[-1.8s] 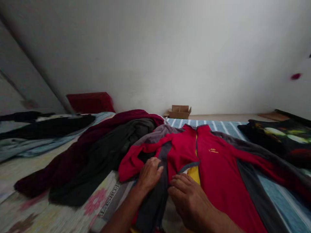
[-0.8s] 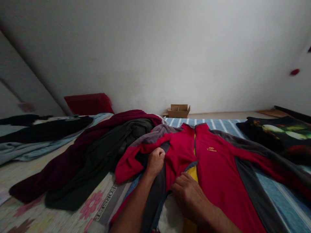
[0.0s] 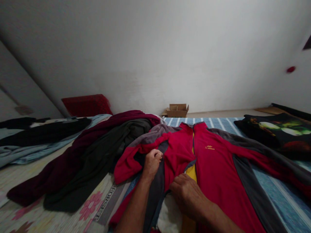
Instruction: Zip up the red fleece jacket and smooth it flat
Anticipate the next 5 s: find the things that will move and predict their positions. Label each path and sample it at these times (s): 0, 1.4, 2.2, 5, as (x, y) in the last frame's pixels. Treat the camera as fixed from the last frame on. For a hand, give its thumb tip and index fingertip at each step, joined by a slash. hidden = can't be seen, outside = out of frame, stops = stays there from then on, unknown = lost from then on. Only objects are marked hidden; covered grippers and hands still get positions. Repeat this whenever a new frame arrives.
left hand: (160, 153)/(162, 156) (170, 169)/(175, 172) (172, 168)/(173, 173) (137, 207)/(145, 196)
right hand: (175, 191)/(174, 195) (175, 165)/(174, 169) (176, 161)/(177, 164) unknown

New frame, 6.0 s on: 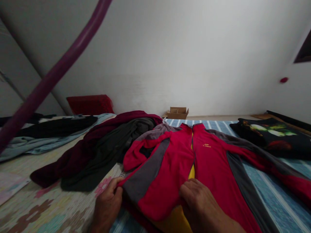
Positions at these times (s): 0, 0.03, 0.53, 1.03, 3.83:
left hand: (120, 187)/(126, 181) (118, 187)/(124, 182) (110, 194)/(116, 188) (120, 200)/(127, 187) (181, 200)/(184, 184)
right hand: (184, 203)/(181, 204) (186, 204)/(184, 207) (177, 221)/(185, 229) (178, 230)/outside (189, 164)/(189, 166)

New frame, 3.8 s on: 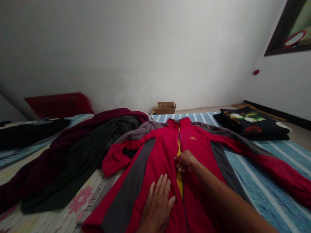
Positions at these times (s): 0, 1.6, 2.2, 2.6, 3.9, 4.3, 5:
red and grey fleece jacket: (183, 162) (182, 161) (182, 159) (181, 157) (182, 155) stops
left hand: (169, 198)/(171, 181) (176, 207)/(179, 190) (187, 185)/(182, 166) (182, 159)/(181, 156) (181, 153)/(175, 146) (181, 152)/(175, 146) (158, 140)/(157, 136)
right hand: (176, 160)/(176, 163) (178, 153)/(181, 157) unknown

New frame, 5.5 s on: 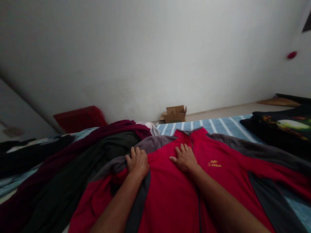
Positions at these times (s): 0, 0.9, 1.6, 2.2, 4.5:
red and grey fleece jacket: (197, 191) (200, 196) (201, 199) (201, 209) (203, 221)
left hand: (144, 161)/(145, 154) (179, 187)/(171, 166) (173, 183)/(163, 164) (140, 198)/(136, 188) outside
right hand: (170, 156)/(177, 148) (172, 155)/(180, 146) (173, 167)/(178, 158) (159, 227)/(165, 190) unknown

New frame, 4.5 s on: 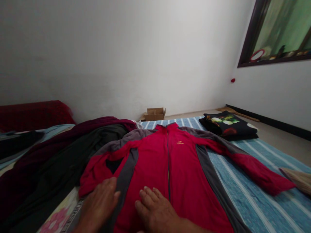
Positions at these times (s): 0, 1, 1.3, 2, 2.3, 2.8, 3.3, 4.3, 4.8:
left hand: (121, 192)/(120, 184) (172, 165)/(169, 159) (161, 157)/(156, 152) (162, 160)/(152, 156) (162, 158)/(153, 155) (162, 158)/(153, 155) (162, 158)/(153, 154) stops
right hand: outside/(135, 203) (190, 157)/(193, 150) (182, 151)/(184, 150) (149, 138)/(149, 140) (146, 138)/(145, 139) (145, 138)/(146, 141) (146, 139)/(146, 141) (146, 139)/(148, 138) (149, 141)/(153, 137)

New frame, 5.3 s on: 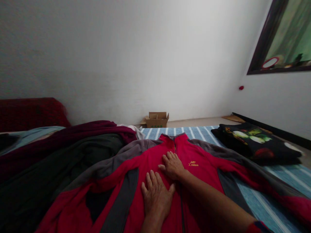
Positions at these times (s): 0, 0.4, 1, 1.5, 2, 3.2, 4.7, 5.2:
red and grey fleece jacket: (180, 189) (181, 190) (185, 201) (186, 207) stops
left hand: (170, 184)/(156, 172) (169, 182)/(156, 172) (194, 208)/(179, 187) (203, 216)/(185, 192) (203, 219)/(186, 192) (204, 220)/(185, 193) (211, 215)/(189, 191) unknown
right hand: (159, 166)/(163, 157) (173, 191)/(172, 181) outside/(214, 221) outside/(215, 228) outside/(216, 229) outside/(216, 230) outside outside/(217, 232)

